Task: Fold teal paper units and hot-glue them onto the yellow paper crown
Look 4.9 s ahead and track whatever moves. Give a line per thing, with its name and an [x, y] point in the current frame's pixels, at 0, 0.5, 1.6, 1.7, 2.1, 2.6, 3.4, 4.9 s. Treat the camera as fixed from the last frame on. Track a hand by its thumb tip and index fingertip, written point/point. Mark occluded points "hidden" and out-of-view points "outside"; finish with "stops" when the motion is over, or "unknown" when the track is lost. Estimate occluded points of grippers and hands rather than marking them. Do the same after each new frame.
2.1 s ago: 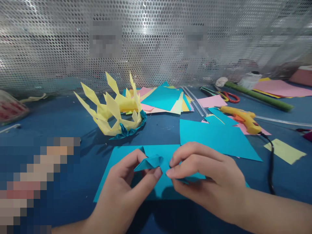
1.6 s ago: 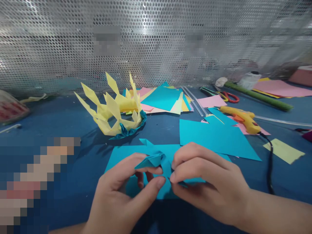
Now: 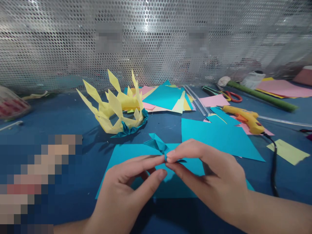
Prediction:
left hand: [162, 170]/[168, 161] [164, 164]/[163, 165] [163, 163]/[160, 158] [163, 163]/[159, 161] [161, 162]/[160, 160] [162, 161]/[160, 155] [166, 164]/[162, 162] [159, 156]/[157, 161]
right hand: [173, 160]/[171, 163] [171, 161]/[159, 160] [165, 155]/[168, 155] [165, 158]/[167, 158] [165, 159]/[160, 161] [165, 158]/[161, 157] [169, 158]/[162, 162] [171, 161]/[161, 164]

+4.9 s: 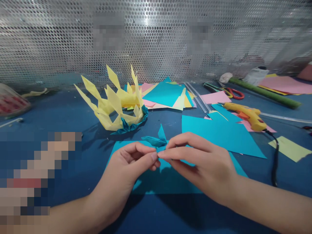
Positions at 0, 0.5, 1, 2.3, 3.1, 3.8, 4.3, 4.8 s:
folded teal paper unit: [159, 143] [161, 142] [161, 142] [162, 144] [161, 145] [162, 143] [162, 148] [169, 161]
left hand: [159, 152]/[156, 157] [160, 151]/[159, 148] [160, 151]/[159, 149] [163, 156]/[159, 155] [162, 152]/[159, 151] [162, 152]/[158, 151] [161, 160]/[163, 143] [162, 167]/[169, 162]
right hand: [171, 157]/[160, 160] [172, 152]/[160, 157] [165, 155]/[163, 156] [162, 159]/[166, 156] [166, 154]/[172, 157] [168, 152]/[170, 154] [167, 164]/[158, 161] [167, 175]/[170, 173]

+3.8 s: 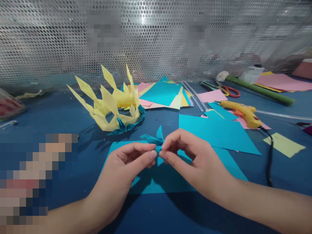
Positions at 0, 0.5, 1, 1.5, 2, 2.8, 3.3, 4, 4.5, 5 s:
folded teal paper unit: [158, 142] [158, 148] [165, 160] [160, 156] [158, 161] [156, 164] [157, 165] [158, 164] [156, 175] [157, 167]
left hand: [158, 152]/[154, 151] [157, 160]/[158, 142] [158, 167]/[164, 162] [154, 164]/[154, 170] [153, 165]/[152, 172] [153, 165]/[154, 172] [156, 168]/[155, 179] [155, 165]/[158, 171] [151, 177]/[153, 185] [156, 168]/[161, 170]
right hand: [163, 152]/[165, 154] [162, 164]/[154, 161] [162, 174]/[165, 172] [167, 167]/[163, 163] [164, 174]/[166, 170] [166, 165]/[166, 171] [165, 162]/[166, 170] [169, 159]/[169, 161] [170, 165]/[168, 181] [177, 165]/[183, 179]

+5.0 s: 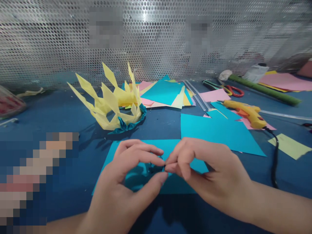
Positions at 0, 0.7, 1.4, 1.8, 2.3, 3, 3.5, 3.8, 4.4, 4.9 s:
folded teal paper unit: [159, 168] [159, 162] [161, 166] [161, 154] [158, 153] [160, 160] [161, 164] [160, 163] [161, 160] [164, 164]
left hand: [157, 169]/[163, 171] [153, 163]/[158, 173] [158, 174]/[161, 163] [152, 160]/[151, 147] [160, 159]/[161, 153] [163, 167]/[159, 167] [163, 163]/[165, 163] [162, 155]/[162, 155] [160, 156]/[161, 163] [160, 164]/[160, 173]
right hand: [180, 166]/[187, 181] [169, 162]/[178, 168] [172, 161]/[186, 160] [171, 148]/[174, 141] [166, 148]/[158, 138] [165, 163]/[159, 160] [172, 161]/[162, 164] [175, 158]/[160, 166] [170, 173]/[165, 170] [164, 164]/[171, 170]

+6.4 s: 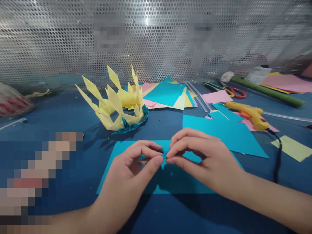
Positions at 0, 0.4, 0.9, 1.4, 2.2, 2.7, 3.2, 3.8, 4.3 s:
folded teal paper unit: [164, 159] [164, 159] [165, 158] [165, 156] [162, 156] [162, 161] [162, 162] [160, 163] [159, 169]
left hand: [162, 156]/[161, 165] [167, 162]/[163, 166] [167, 164]/[164, 169] [162, 164]/[160, 171] [161, 162]/[158, 168] [166, 165]/[162, 169] [160, 165]/[160, 170] [163, 168]/[166, 163] [163, 174]/[165, 165]
right hand: [169, 158]/[168, 161] [166, 157]/[169, 164] [168, 159]/[171, 168] [165, 161]/[166, 155] [165, 165]/[171, 165] [166, 162]/[170, 163] [168, 166]/[164, 160] [175, 156]/[170, 166] [176, 163]/[165, 164]

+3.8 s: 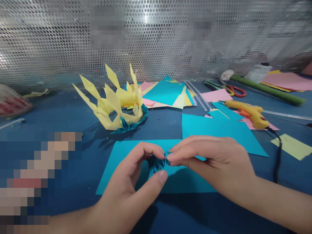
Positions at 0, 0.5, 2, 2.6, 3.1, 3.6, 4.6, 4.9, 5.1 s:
folded teal paper unit: [159, 163] [158, 168] [159, 161] [163, 152] [159, 150] [164, 147] [159, 144] stops
yellow hot glue gun: [250, 110] [250, 110] [250, 110] [250, 110] [251, 110] [241, 112] [207, 120] [203, 123] [203, 123]
left hand: [162, 168]/[165, 162] [162, 174]/[164, 165] [166, 166]/[162, 161] [170, 165]/[158, 151] [161, 156]/[146, 156] [162, 153]/[154, 148] [163, 156]/[152, 153] stops
right hand: [174, 156]/[169, 166] [176, 162]/[164, 164] [167, 161]/[169, 151] [176, 134]/[176, 134] [243, 99]/[244, 97] unknown

